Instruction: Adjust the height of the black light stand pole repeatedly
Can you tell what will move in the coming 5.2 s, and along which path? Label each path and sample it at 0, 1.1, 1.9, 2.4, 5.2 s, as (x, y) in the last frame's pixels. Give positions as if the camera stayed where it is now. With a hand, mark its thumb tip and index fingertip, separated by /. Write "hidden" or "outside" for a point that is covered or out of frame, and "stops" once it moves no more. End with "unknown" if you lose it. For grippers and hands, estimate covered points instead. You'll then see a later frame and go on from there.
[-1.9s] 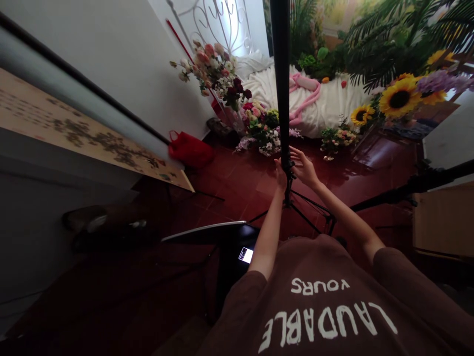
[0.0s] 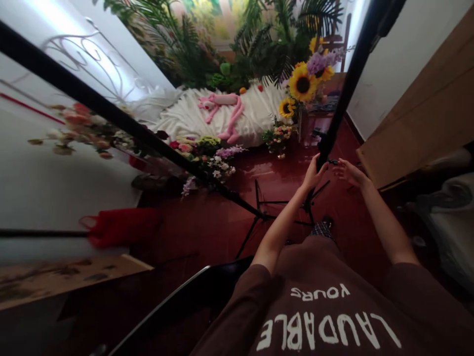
black light stand: (335, 124) (346, 113) (355, 95) (351, 103) (278, 146)
left hand: (326, 163)/(323, 155) (327, 163)/(323, 154) (332, 154)/(324, 153) (328, 157)/(323, 154) (224, 182)/(226, 184)
right hand: (337, 161)/(335, 165) (320, 155)/(324, 149) (324, 97)/(330, 106) (332, 163)/(332, 158) unknown

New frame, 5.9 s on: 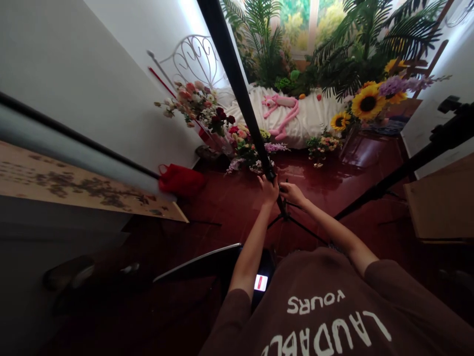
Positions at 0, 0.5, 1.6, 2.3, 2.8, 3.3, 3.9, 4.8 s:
black light stand: (259, 143) (257, 138) (256, 133) (259, 147) stops
black light stand: (411, 166) (411, 166) (411, 166) (411, 166) outside (468, 141) (447, 148) (441, 146)
left hand: (277, 173)/(274, 171) (270, 149)/(265, 147) (266, 154)/(263, 149) (305, 195)/(303, 189) (383, 187)/(383, 181) (389, 184)/(386, 186) stops
right hand: (279, 193)/(282, 193) (278, 190)/(286, 193) (278, 190)/(281, 190) (349, 210)/(349, 208) (403, 188)/(391, 200) (392, 190)/(391, 197) (392, 195)/(390, 190) (438, 169)/(463, 157)

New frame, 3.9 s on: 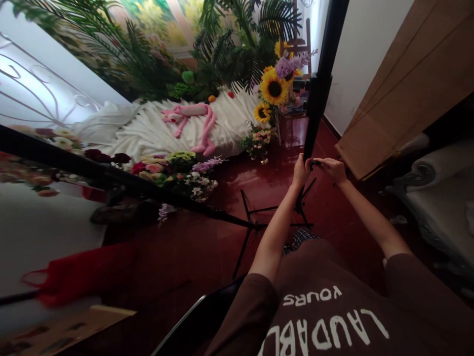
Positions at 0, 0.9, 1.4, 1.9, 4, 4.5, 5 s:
black light stand: (148, 189) (148, 189) (148, 189) (148, 189) (124, 175) (132, 173) (128, 174)
black light stand: (314, 117) (314, 114) (316, 114) (313, 120) (311, 145) stops
left hand: (309, 157)/(309, 157) (309, 157)/(309, 157) (315, 160)/(305, 153) (311, 158)/(304, 151) (186, 208)/(204, 202) (187, 205)/(202, 206) (187, 204)/(201, 202)
right hand: (316, 164)/(314, 160) (322, 134)/(331, 118) (299, 118)/(308, 106) (307, 158)/(307, 141) (224, 209)/(227, 216) (215, 218)/(219, 216) (125, 204)/(77, 162)

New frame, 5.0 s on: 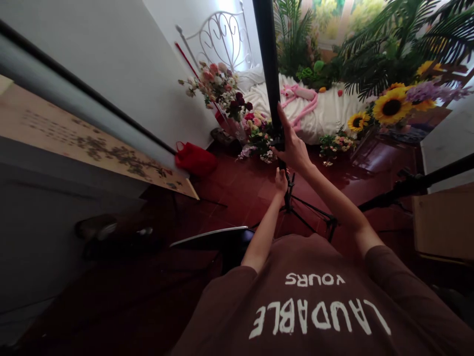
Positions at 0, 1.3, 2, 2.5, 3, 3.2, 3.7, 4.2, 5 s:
black light stand: (278, 129) (280, 136) (282, 139) stops
black light stand: (407, 187) (407, 187) (407, 187) (407, 187) (442, 163) (448, 160) (443, 163) (459, 159) (458, 164)
left hand: (283, 165)/(287, 169) (272, 168)/(289, 170) unknown
right hand: (272, 146)/(278, 113) (291, 184)/(294, 176) (310, 194)/(309, 191) (398, 212)/(396, 211) (401, 208)/(400, 207) (399, 208)/(401, 205) (403, 211)/(405, 201) (409, 203)/(400, 209) (400, 206)/(406, 212)

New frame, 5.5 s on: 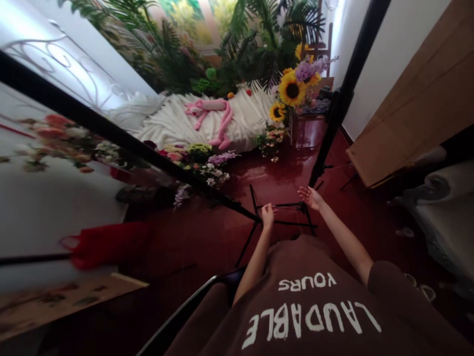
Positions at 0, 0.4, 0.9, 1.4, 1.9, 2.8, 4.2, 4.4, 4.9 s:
black light stand: (181, 174) (181, 174) (167, 165) (174, 168) (177, 171) (167, 169) (172, 169) stops
right hand: (308, 188)/(301, 188) (267, 197)/(261, 201) (230, 201)/(235, 206) (235, 208)/(238, 206) (234, 209)/(234, 202) unknown

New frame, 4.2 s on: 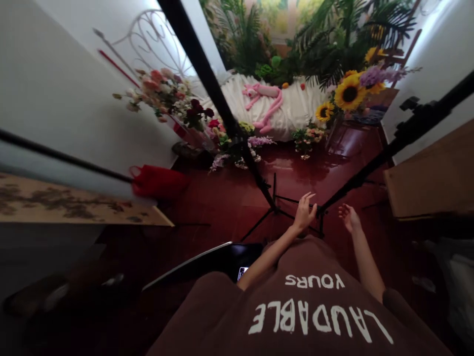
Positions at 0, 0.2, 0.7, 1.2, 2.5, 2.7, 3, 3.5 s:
black light stand: (393, 148) (393, 148) (405, 135) (406, 133) (414, 134) (410, 139) (406, 141) (403, 142)
left hand: (315, 204)/(315, 195) (342, 190)/(343, 183) (367, 176)/(366, 174) (368, 176)/(366, 173) (370, 178)/(370, 166) (369, 178)/(367, 171) stops
right hand: (347, 203)/(346, 205) (367, 189)/(362, 194) (370, 178)/(374, 185) (369, 183)/(374, 183) (365, 162)/(370, 151) (370, 172)/(376, 159) (378, 188)/(381, 179) (375, 177)/(378, 175)

